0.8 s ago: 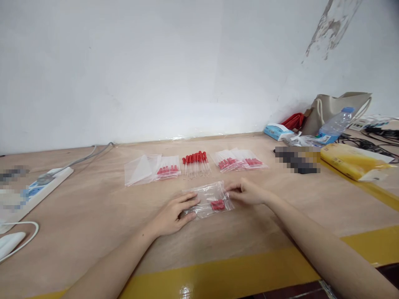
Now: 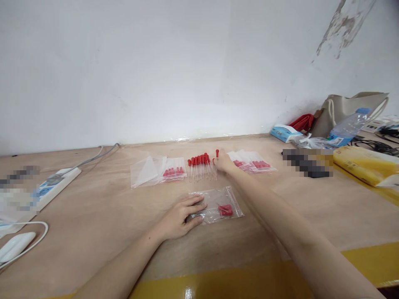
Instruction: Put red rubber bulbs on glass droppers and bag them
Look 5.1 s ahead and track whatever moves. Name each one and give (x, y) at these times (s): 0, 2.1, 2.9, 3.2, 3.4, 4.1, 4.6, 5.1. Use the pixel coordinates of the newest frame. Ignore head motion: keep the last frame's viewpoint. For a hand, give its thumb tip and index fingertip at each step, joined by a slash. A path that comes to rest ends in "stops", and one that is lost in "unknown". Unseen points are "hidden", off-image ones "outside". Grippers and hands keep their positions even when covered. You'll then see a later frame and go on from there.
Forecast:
glass dropper with red bulb: (217, 161) (216, 203) stops
glass dropper with red bulb: (209, 164) (223, 160) (218, 199) (214, 199) stops
glass dropper with red bulb: hidden (209, 164) (209, 164) (209, 164) (209, 164) (223, 162) (246, 178) (242, 184)
right hand: (215, 160)/(215, 152) (225, 156)/(223, 151) (231, 195)/(229, 192) (229, 191)/(229, 192) (229, 177)/(226, 176) (221, 164)/(223, 156) (243, 177)/(253, 167) (241, 179)/(247, 176)

